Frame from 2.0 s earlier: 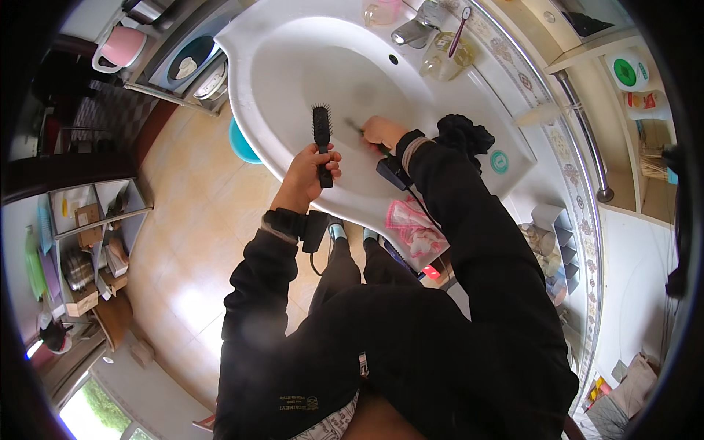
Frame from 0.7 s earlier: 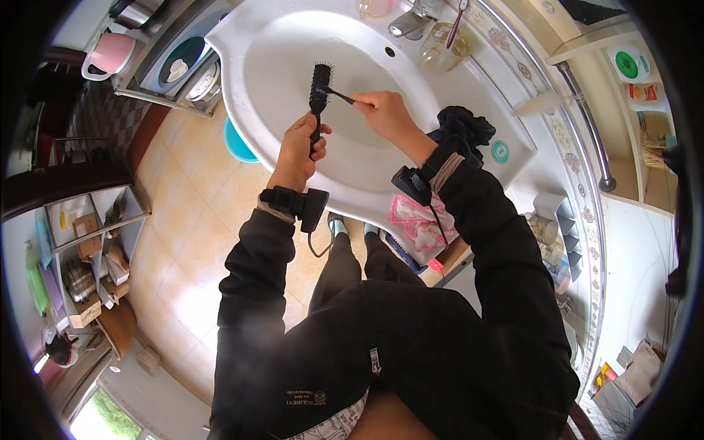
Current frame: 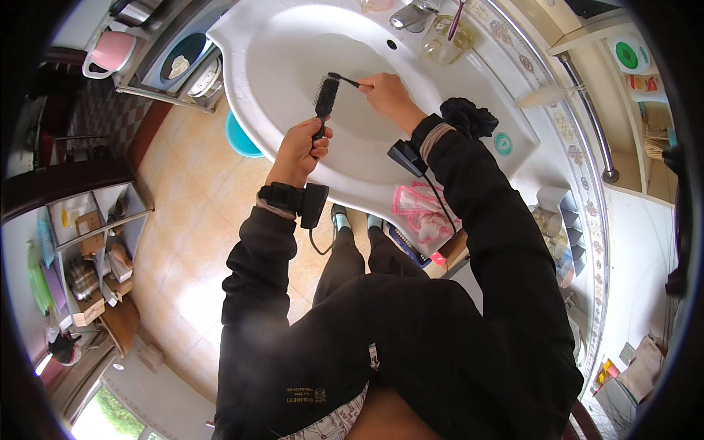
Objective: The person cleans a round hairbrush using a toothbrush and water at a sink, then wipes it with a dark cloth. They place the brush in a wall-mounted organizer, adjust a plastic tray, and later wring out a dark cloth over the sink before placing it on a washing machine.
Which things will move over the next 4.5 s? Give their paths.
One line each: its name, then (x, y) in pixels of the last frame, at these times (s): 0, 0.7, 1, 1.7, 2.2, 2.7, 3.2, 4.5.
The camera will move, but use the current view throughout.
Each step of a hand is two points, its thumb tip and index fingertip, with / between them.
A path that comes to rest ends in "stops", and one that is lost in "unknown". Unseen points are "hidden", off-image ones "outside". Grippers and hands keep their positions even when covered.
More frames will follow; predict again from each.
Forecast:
black and green toothbrush: (355, 84) (334, 93) (330, 109) (341, 86) (351, 91) (346, 85) (342, 85) (338, 108)
left hand: (317, 119)/(326, 117) (317, 110)/(324, 106) (309, 107)/(320, 103) (317, 112)/(324, 104) (316, 122)/(319, 115) (315, 120)/(318, 113) (317, 121)/(316, 106) (311, 121)/(313, 112)
right hand: (363, 89)/(360, 83) (336, 102)/(327, 83) (336, 116)/(329, 94) (344, 93)/(334, 77) (358, 99)/(345, 97) (355, 100)/(342, 82) (350, 93)/(332, 75) (352, 106)/(333, 96)

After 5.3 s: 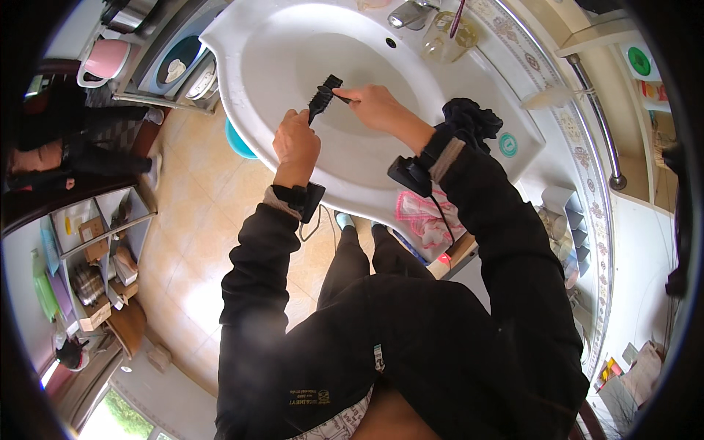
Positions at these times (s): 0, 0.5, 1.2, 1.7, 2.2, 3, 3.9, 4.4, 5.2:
black vented hairbrush: (319, 103) (304, 104) (308, 105) (306, 106) (302, 108) (305, 101) (298, 91) (285, 83) (291, 90)
black and green toothbrush: (344, 99) (368, 105) (350, 95) (344, 102) (349, 90) (344, 85) (324, 104) (356, 96) (319, 103)
left hand: (305, 129)/(306, 120) (292, 129)/(294, 118) (292, 134)/(295, 117) (290, 133)/(293, 114) (289, 136)/(290, 115) (289, 136)/(289, 112) (295, 125)/(290, 103) (288, 113)/(286, 104) (276, 112)/(296, 98)
right hand: (353, 109)/(334, 96) (370, 108)/(358, 101) (353, 108)/(337, 92) (353, 109)/(337, 92) (354, 99)/(342, 84) (353, 96)/(340, 78) (338, 110)/(322, 94) (366, 101)/(350, 86) (348, 110)/(336, 99)

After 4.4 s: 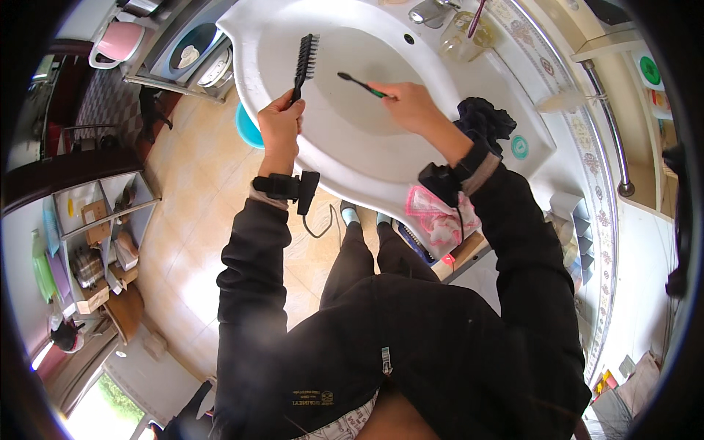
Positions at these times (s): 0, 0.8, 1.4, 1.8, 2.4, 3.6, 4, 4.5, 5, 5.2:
black vented hairbrush: (301, 71) (307, 78) (342, 113) (358, 83) (364, 80) (387, 90) (386, 97) (367, 96) (351, 98) (374, 101)
black and green toothbrush: (372, 89) (335, 93) (390, 70) (438, 91) (480, 88) (493, 90) stops
left hand: (303, 102)/(300, 93) (291, 99)/(311, 87) (343, 124)/(345, 119) (366, 114)/(357, 96) (373, 112)/(368, 109) (358, 117)/(344, 109) (346, 122)/(345, 120) (377, 97)/(384, 108) (361, 97)/(365, 101) (383, 107)/(386, 112)
right hand: (381, 94)/(366, 79) (364, 101)/(352, 90) (400, 83)/(398, 82) (450, 110)/(447, 108) (495, 104)/(489, 95) (386, 107)/(391, 106) (386, 110)/(389, 108) (373, 118)/(375, 112) (400, 150)/(404, 135) (391, 149)/(397, 130)

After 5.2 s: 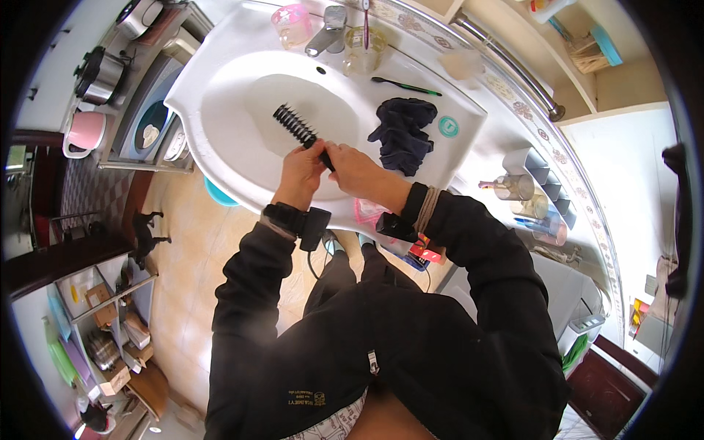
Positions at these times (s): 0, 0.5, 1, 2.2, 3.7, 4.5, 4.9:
black vented hairbrush: (305, 135) (325, 105) (320, 110) (295, 130) (326, 123) (314, 138) (303, 143)
dark navy cloth: (404, 134) (404, 134) (404, 134) (404, 134) (449, 141) (409, 141) (412, 149)
left hand: (314, 138)/(319, 141) (283, 155)/(286, 154) (274, 160)/(282, 160) (304, 135)/(314, 134) (337, 143)/(347, 136) (325, 158)/(334, 151) (315, 159)/(325, 154)
right hand: (331, 172)/(331, 154) (329, 128)/(336, 114) (331, 137)/(335, 133) (384, 140)/(398, 128) (444, 132)/(437, 114) (407, 175)/(398, 146) (398, 127)/(387, 117)

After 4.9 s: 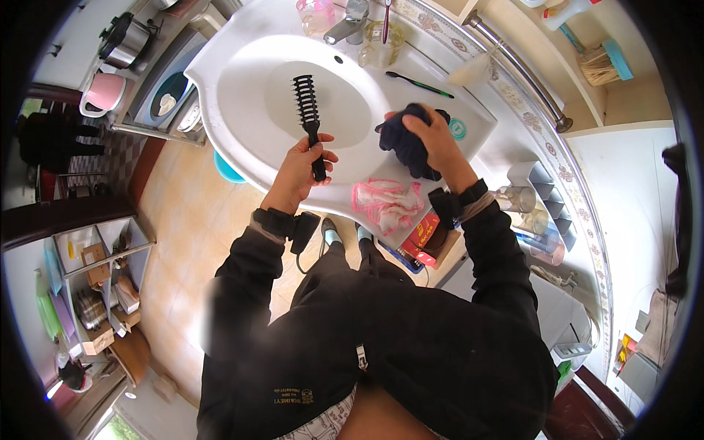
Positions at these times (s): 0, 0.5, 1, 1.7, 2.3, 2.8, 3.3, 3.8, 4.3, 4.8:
black vented hairbrush: (310, 125) (309, 129) (317, 128) (333, 115) (323, 117) (342, 109) (339, 113) (374, 108) (330, 115) (343, 125)
dark navy cloth: (411, 140) (405, 134) (403, 135) (413, 143) (412, 143) (410, 139) (411, 135) (414, 139) (403, 126) (397, 140)
left hand: (320, 143)/(330, 139) (320, 145)/(330, 141) (327, 145)/(336, 140) (340, 134)/(352, 119) (323, 118)/(343, 118) (350, 123)/(361, 112) (335, 131)/(347, 132) (354, 129)/(362, 132) (329, 119)/(334, 130) (336, 126)/(345, 139)
right hand: (404, 121)/(395, 111) (363, 94)/(367, 108) (358, 108)/(363, 113) (351, 153)/(342, 130) (363, 175)/(347, 164) (359, 153)/(356, 129) (411, 127)/(414, 98) (360, 168)/(342, 148) (413, 111)/(406, 92) (400, 125)/(390, 110)

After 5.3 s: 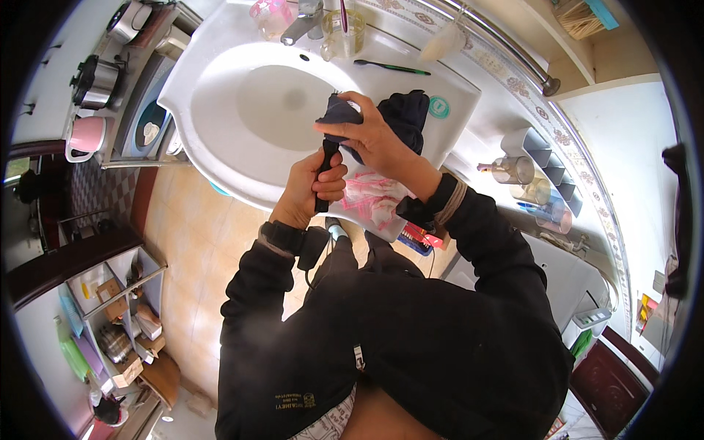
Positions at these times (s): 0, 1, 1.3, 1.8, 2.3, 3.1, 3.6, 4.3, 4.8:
black vented hairbrush: (328, 154) (319, 150) (328, 135) (306, 123) (293, 128) (316, 68) (319, 131) (312, 142) (329, 138)
dark navy cloth: (382, 121) (385, 124) (390, 127) (395, 122) (403, 127) (403, 127) (403, 127) (403, 127) (412, 134)
left hand: (327, 145)/(332, 160) (315, 148)/(325, 164) (315, 131)/(335, 148) (293, 116)/(318, 134) (309, 124)/(304, 125) (288, 134)/(329, 128) (313, 137)/(346, 130) (330, 153)/(337, 151) (341, 158)/(338, 151)
right hand: (347, 138)/(322, 126) (380, 102)/(370, 86) (351, 131)/(343, 114) (407, 114)/(393, 101) (346, 157)/(344, 137) (337, 115)/(337, 136) (334, 156)/(338, 155) (429, 106)/(431, 99) (444, 103)/(441, 86)

